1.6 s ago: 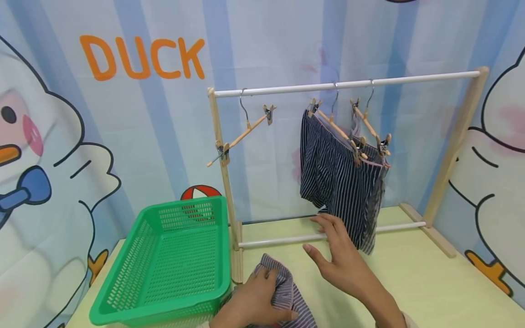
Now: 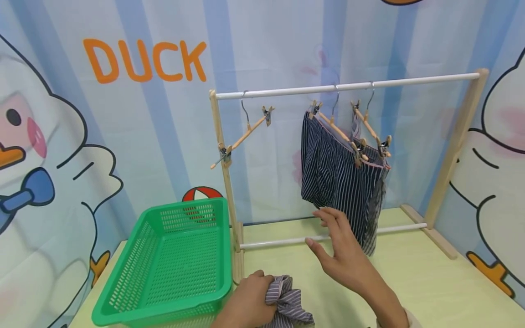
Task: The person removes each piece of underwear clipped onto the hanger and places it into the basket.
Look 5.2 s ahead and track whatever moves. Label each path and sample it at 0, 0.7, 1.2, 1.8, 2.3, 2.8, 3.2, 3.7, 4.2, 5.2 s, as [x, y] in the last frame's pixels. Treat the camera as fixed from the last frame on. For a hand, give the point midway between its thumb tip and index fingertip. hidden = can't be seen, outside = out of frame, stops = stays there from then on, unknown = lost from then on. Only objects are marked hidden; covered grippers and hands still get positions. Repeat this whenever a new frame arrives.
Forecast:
gray-purple striped underwear: [283, 301] [268, 277] [252, 263] [224, 251] [207, 244] [204, 254] [199, 261] [194, 268] [199, 275] [185, 278]
left hand: [274, 286] [259, 255] [239, 239] [212, 233] [197, 228] [196, 233] [190, 241] [183, 247] [194, 249] [231, 245]
right hand: [307, 221] [309, 222] [308, 223] [316, 213] [328, 202] [330, 201] [329, 201] [330, 201] [333, 199] [344, 187]

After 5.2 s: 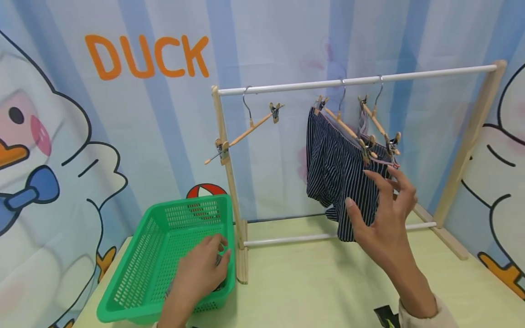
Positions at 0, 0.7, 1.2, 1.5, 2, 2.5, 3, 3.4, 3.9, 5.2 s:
navy striped underwear: [343, 175] [343, 175] [343, 175] [343, 175] [343, 175] [328, 180] [330, 182] [332, 181] [327, 180] [335, 187]
left hand: [234, 243] [248, 235] [253, 235] [255, 235] [261, 236] [270, 243] [276, 247] [278, 247] [277, 247] [276, 236]
right hand: [350, 186] [355, 175] [352, 166] [348, 159] [344, 154] [346, 147] [352, 145] [354, 145] [355, 141] [365, 154]

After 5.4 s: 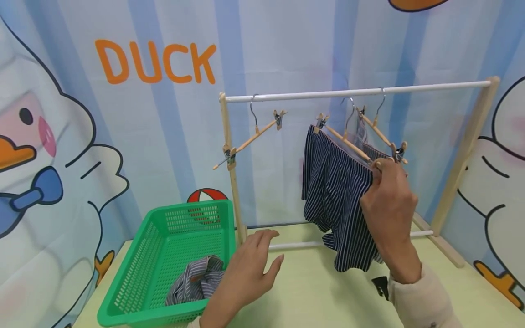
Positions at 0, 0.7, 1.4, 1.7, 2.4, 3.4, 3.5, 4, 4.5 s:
navy striped underwear: [340, 197] [333, 217] [330, 235] [325, 243] [322, 256] [320, 267] [320, 268] stops
wooden clip hanger: [345, 141] [334, 163] [323, 180] [318, 187] [313, 202] [306, 223] [305, 224] [303, 229] [302, 230]
left hand: [279, 239] [275, 233] [265, 229] [262, 226] [256, 220] [249, 213] [249, 214] [250, 224] [249, 228]
right hand: [367, 166] [362, 185] [361, 199] [359, 203] [363, 213] [362, 224] [362, 226] [361, 228] [361, 216]

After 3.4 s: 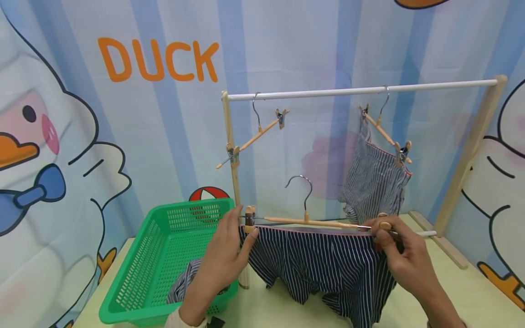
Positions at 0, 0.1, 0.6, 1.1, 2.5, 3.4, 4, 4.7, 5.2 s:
wooden clip hanger: [308, 222] [307, 223] [305, 228] [304, 229] [306, 230] [307, 230] [310, 232] stops
left hand: [250, 212] [250, 213] [252, 224] [250, 227] [252, 226] [252, 227] [253, 226] stops

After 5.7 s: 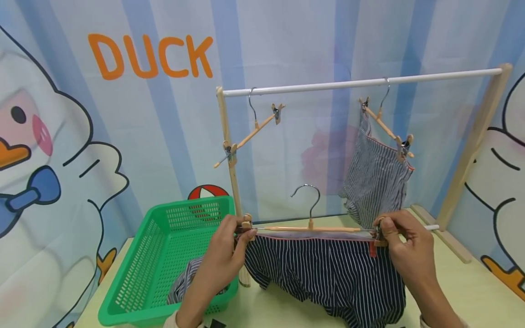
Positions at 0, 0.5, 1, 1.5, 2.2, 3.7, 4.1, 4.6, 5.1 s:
navy striped underwear: [328, 273] [323, 279] [287, 293] [284, 292] stops
right hand: [368, 215] [373, 210] [371, 212] [361, 211] [357, 209] [316, 229] stops

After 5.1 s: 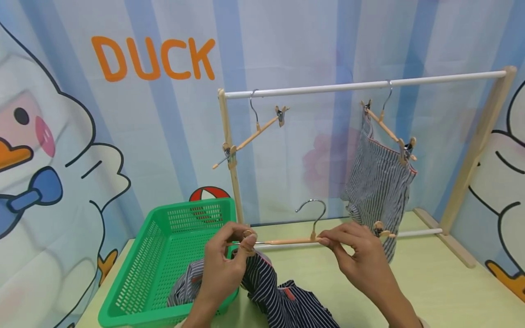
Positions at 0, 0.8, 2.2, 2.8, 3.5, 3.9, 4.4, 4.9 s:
navy striped underwear: [282, 296] [286, 308] stops
wooden clip hanger: [313, 240] [314, 239] [297, 229] [296, 229] [299, 226] [305, 221] [313, 207] [328, 183]
left hand: [256, 230] [257, 230] [242, 223] [241, 220] [244, 217] [246, 215] [250, 217] [263, 225]
right hand: [316, 234] [317, 235] [343, 210] [349, 210] [355, 209] [362, 208] [370, 200] [381, 185]

